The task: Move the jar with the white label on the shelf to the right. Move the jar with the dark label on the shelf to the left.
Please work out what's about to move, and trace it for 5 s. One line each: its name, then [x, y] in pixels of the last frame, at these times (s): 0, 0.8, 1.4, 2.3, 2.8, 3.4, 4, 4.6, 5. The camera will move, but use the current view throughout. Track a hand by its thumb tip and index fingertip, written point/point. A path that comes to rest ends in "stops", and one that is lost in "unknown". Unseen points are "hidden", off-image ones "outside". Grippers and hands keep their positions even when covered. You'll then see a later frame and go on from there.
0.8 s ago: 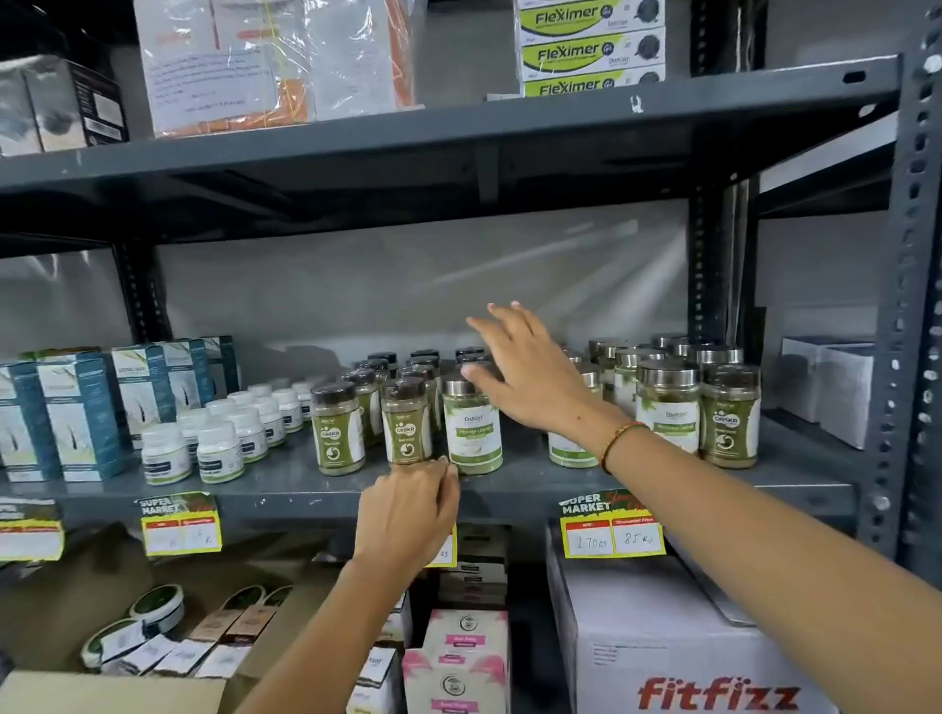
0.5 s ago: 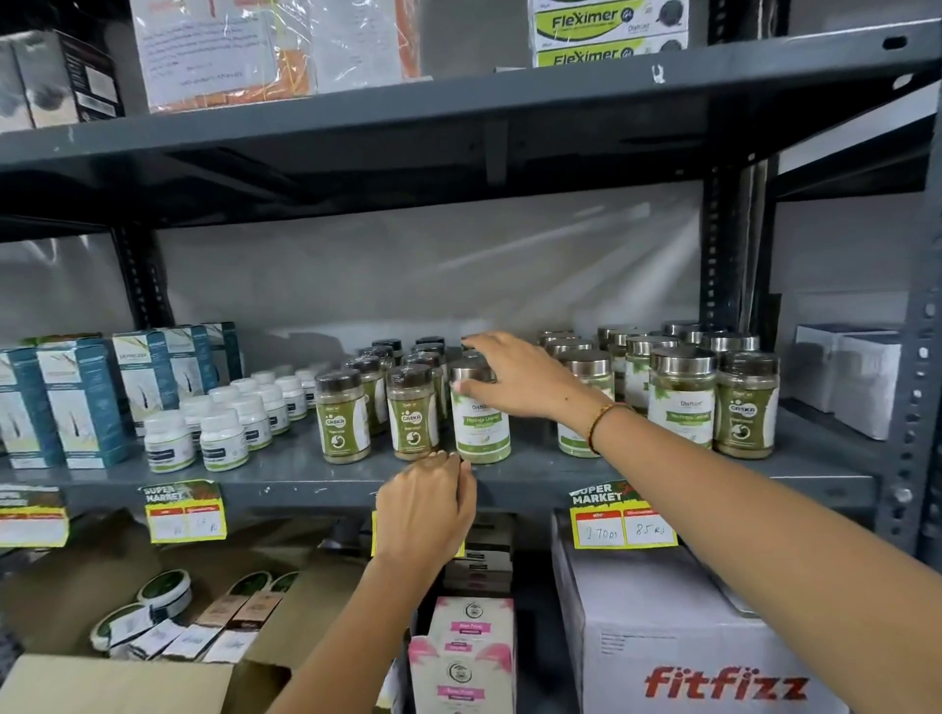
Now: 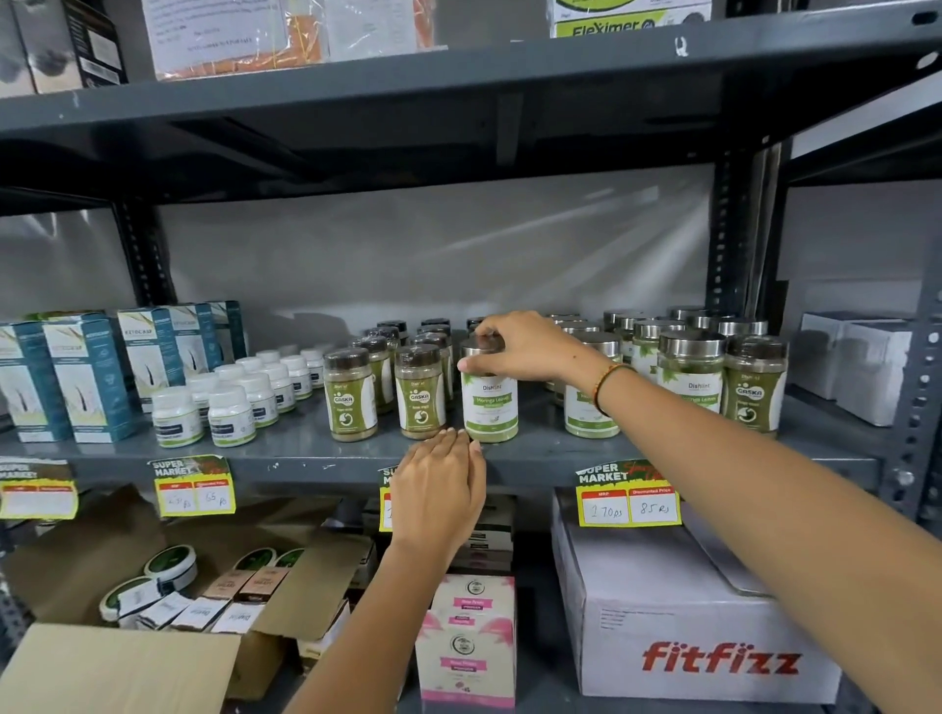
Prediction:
white-label jar with silver lid: [489, 392] [714, 341] [837, 392] [826, 392] stops
dark green-label jar with dark lid: [754, 389] [754, 389] [754, 389] [754, 389] [752, 386] [670, 239] [501, 369] [496, 388] [497, 390]
right hand: [457, 361]/[482, 344] [677, 297]/[690, 276] [785, 363]/[817, 333] [744, 324]/[766, 282] [727, 368]/[735, 333] [650, 243]/[658, 187] [489, 360]/[488, 321] [477, 373]/[479, 336] [491, 354]/[493, 309]

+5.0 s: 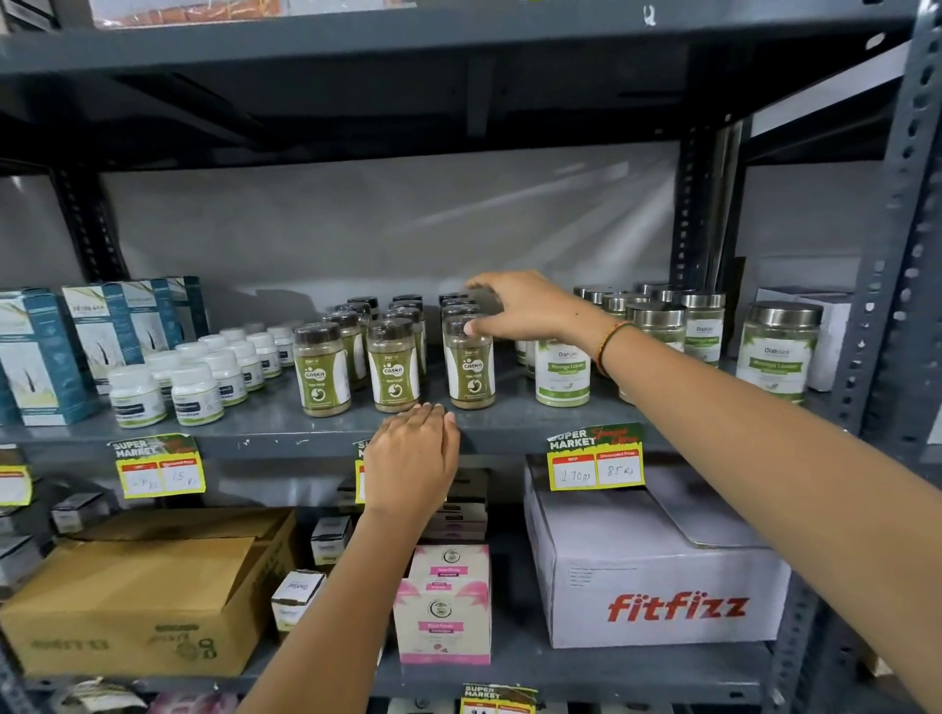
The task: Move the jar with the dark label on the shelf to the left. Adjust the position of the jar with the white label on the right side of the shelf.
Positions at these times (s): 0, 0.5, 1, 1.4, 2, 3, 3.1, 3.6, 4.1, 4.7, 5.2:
white-label jar with silver lid: [776, 355] [776, 355] [776, 357] [750, 354] [735, 356] [733, 357] [736, 356] [734, 361] [736, 356] stops
right hand: [464, 326]/[465, 282] [647, 281]/[649, 258] [741, 325]/[764, 310] [723, 333]/[728, 301] [712, 335]/[706, 301] [692, 314]/[699, 291] [666, 291]/[676, 286] [631, 330]/[644, 302] [700, 279]/[705, 302] [702, 338]/[711, 296] [590, 265]/[604, 221]

